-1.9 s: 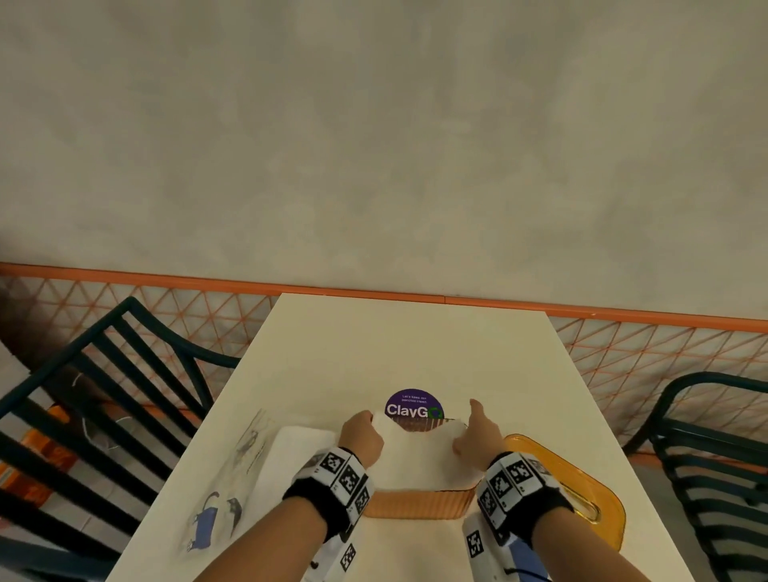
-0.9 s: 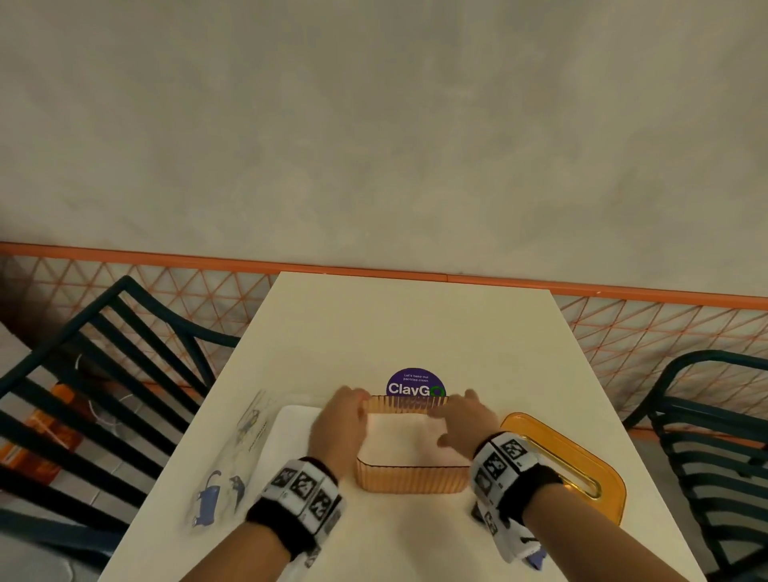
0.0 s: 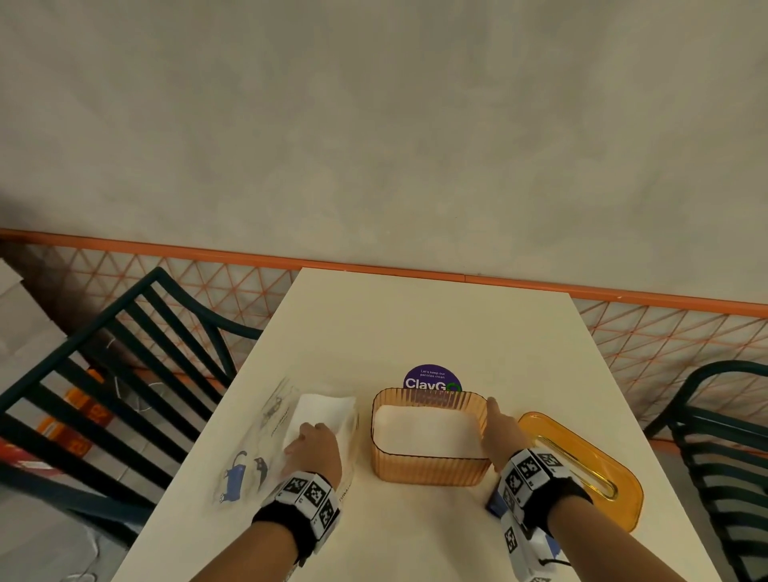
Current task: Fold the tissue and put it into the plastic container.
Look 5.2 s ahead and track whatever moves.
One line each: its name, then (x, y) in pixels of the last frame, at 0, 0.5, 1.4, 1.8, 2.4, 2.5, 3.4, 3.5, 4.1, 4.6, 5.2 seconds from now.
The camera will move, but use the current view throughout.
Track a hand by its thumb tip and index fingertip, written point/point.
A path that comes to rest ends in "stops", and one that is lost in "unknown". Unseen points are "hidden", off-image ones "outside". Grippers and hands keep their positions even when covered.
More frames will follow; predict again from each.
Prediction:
white tissue: (322, 419) (328, 386) (425, 392) (447, 421) (435, 414) (436, 417) (437, 455) stops
white tissue: hidden (322, 433) (322, 433) (322, 433) (322, 433) (322, 433) (322, 433) (322, 433) (320, 423) (319, 428) (383, 430)
left hand: (324, 455)/(318, 439) (303, 394)/(308, 397) (366, 377)/(359, 358) (393, 407)/(397, 402) (417, 440)/(410, 412) (418, 443)/(409, 411) (343, 460)/(320, 442) (337, 457)/(322, 446) (326, 440)/(318, 424) (319, 432)/(318, 426) (372, 369)/(379, 360)
right hand: (490, 429)/(491, 395) (465, 363)/(474, 352) (453, 376)/(454, 355) (479, 411)/(492, 378) (452, 434)/(435, 412) (452, 434)/(435, 412) (496, 430)/(488, 400) (495, 430)/(488, 399) (492, 432)/(491, 396) (494, 432)/(490, 395) (427, 331)/(406, 360)

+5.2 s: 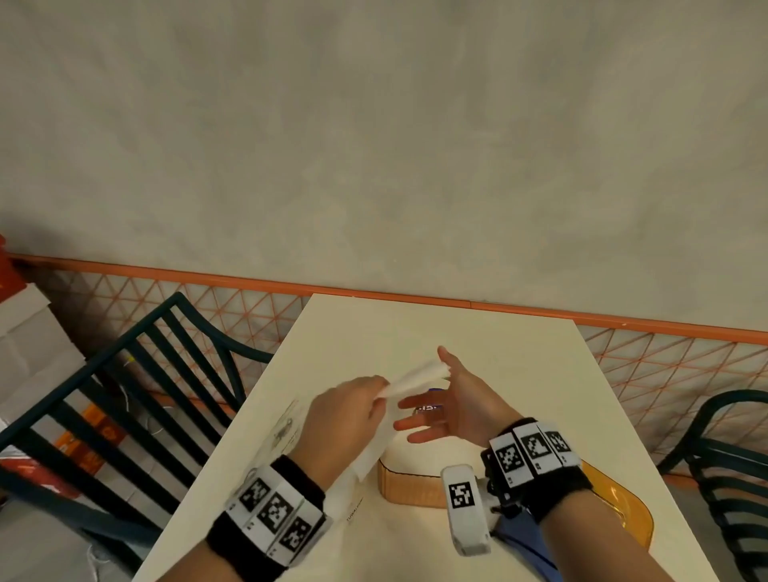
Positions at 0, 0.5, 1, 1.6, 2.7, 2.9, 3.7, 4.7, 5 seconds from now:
white tissue: (390, 412) (418, 392) (421, 396) (416, 406) (462, 389) (483, 392) (472, 402) (434, 416) (428, 419)
left hand: (380, 386)/(386, 378) (331, 352)/(352, 348) (364, 362)/(417, 370) (367, 372)/(423, 381) (425, 396)/(445, 402) (423, 383)/(446, 396) (416, 409)/(421, 413) (404, 472)/(424, 434) (403, 472)/(420, 438)
right hand: (432, 351)/(412, 379) (468, 382)/(453, 364) (480, 376)/(464, 358) (470, 371)/(463, 365) (487, 358)/(496, 346) (503, 369)/(481, 396) (494, 412)/(514, 371) (477, 463)/(448, 432) (474, 465)/(446, 437)

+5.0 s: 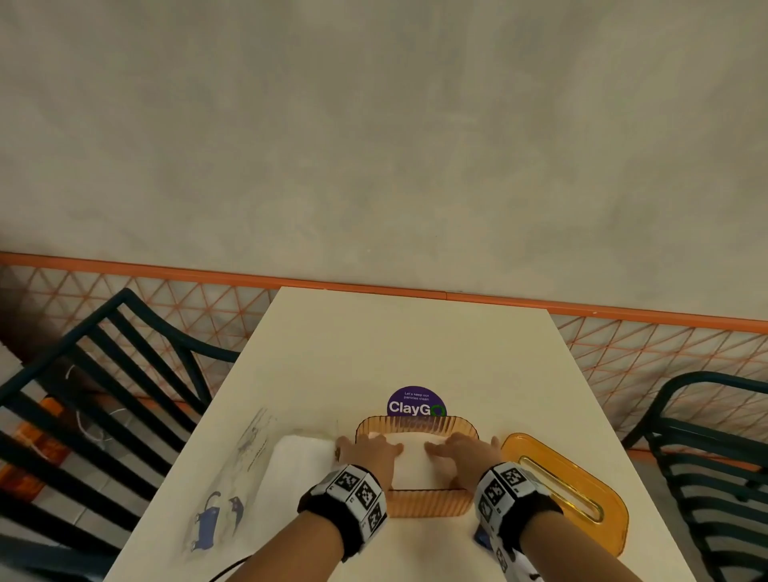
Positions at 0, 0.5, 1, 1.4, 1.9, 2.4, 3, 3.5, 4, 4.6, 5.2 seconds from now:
white tissue: (415, 462) (433, 507) (433, 507) (433, 507) (433, 507) (433, 507) (433, 507) (433, 507) hidden hidden hidden
white tissue: (289, 479) (289, 479) (302, 463) (300, 457) (357, 455) (404, 434) (443, 404) (428, 445) (427, 447) (416, 442) (417, 454)
left hand: (382, 482)/(399, 443) (315, 482)/(293, 461) (315, 490)/(300, 475) (303, 463)/(301, 454) (331, 391)/(330, 396) (351, 378)/(352, 390) (348, 387)/(358, 385) (376, 389)/(406, 405) (371, 394)/(409, 415) (374, 427)/(370, 426) (381, 451)/(398, 406)
right hand: (456, 470)/(426, 440) (480, 455)/(475, 411) (480, 459)/(474, 410) (476, 459)/(474, 410) (427, 372)/(415, 381) (442, 358)/(434, 365) (462, 374)/(467, 334) (470, 408)/(471, 402) (467, 408)/(465, 396) (464, 420)/(475, 388) (455, 434)/(446, 398)

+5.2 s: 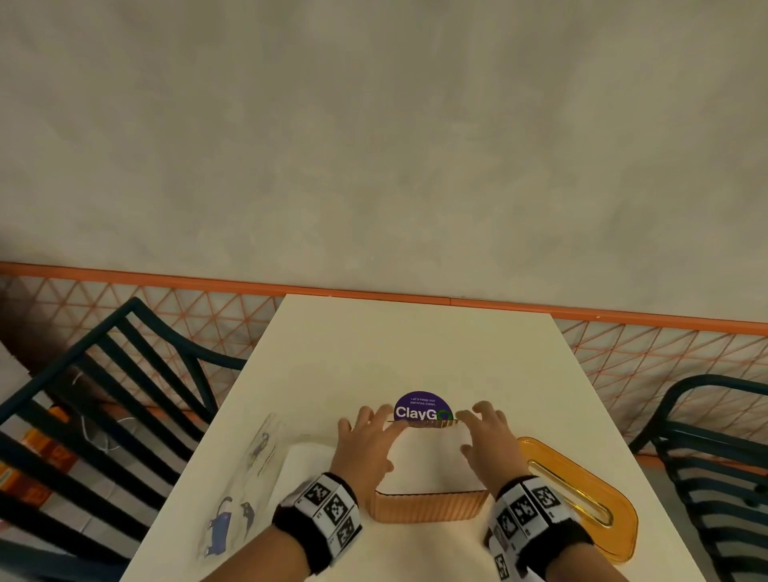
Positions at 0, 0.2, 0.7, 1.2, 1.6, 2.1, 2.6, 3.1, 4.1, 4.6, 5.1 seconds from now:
white tissue: (302, 468) (302, 468) (302, 468) (302, 468) (302, 468) (311, 468) (333, 417) (439, 442) (438, 448) (434, 457) (429, 467)
left hand: (389, 456)/(405, 411) (378, 480)/(407, 441) (343, 424)/(353, 413) (342, 492)/(310, 470) (340, 496)/(312, 479) (311, 477)/(307, 465) (305, 399)/(302, 417) (394, 425)/(397, 405) (400, 425)/(404, 435) (387, 440)/(379, 435) (391, 480)/(424, 438)
right hand: (463, 438)/(453, 402) (464, 473)/(437, 430) (464, 448)/(457, 420) (490, 447)/(481, 417) (490, 450)/(480, 414) (490, 451)/(479, 414) (427, 388)/(420, 378) (450, 421)/(447, 390) (468, 436)/(476, 399) (473, 448)/(482, 410) (454, 478)/(429, 434)

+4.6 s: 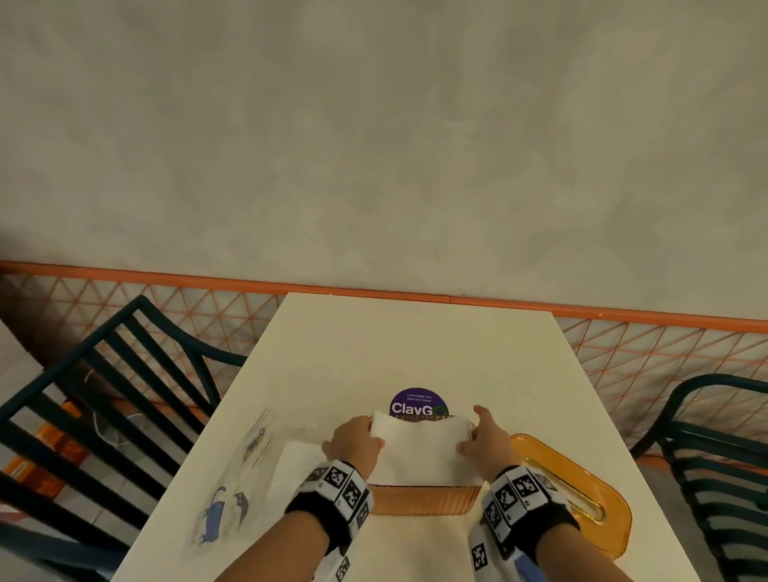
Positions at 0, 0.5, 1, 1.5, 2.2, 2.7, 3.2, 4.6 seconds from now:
white tissue: (294, 473) (294, 473) (294, 473) (294, 473) (300, 459) (297, 458) (293, 453) (413, 417)
left hand: (379, 435)/(372, 429) (382, 473)/(416, 433) (379, 479)/(416, 449) (317, 434)/(319, 431) (324, 476)/(309, 472) (322, 482)/(308, 472) (282, 453)/(281, 438) (388, 393)/(394, 387)
right hand: (464, 442)/(475, 406) (444, 472)/(421, 428) (444, 472)/(416, 439) (476, 439)/(464, 414) (475, 456)/(478, 416) (476, 461)/(478, 419) (479, 439)/(485, 408) (453, 394)/(452, 388)

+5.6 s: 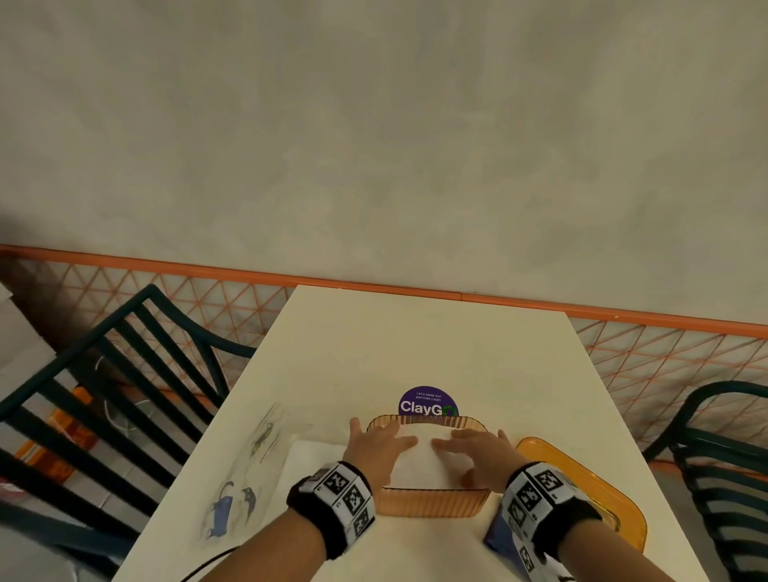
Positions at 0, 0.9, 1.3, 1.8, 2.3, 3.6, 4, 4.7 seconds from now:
white tissue: (426, 457) (422, 478) (422, 478) (422, 478) (422, 478) (422, 478) hidden hidden
white tissue: (305, 467) (305, 467) (308, 456) (389, 412) (419, 422) (431, 438) (435, 448) (433, 454)
left hand: (379, 469)/(411, 431) (338, 500)/(316, 472) (307, 471)/(308, 462) (371, 406)/(377, 397) (362, 391)/(379, 396) (410, 403)/(404, 408) (395, 430)/(381, 417) (403, 471)/(411, 433)
right hand: (467, 473)/(432, 434) (463, 456)/(477, 425) (462, 457)/(475, 417) (430, 370)/(412, 402) (467, 416)/(453, 391) (451, 411)/(454, 415) (475, 438)/(478, 435) (462, 466)/(448, 435)

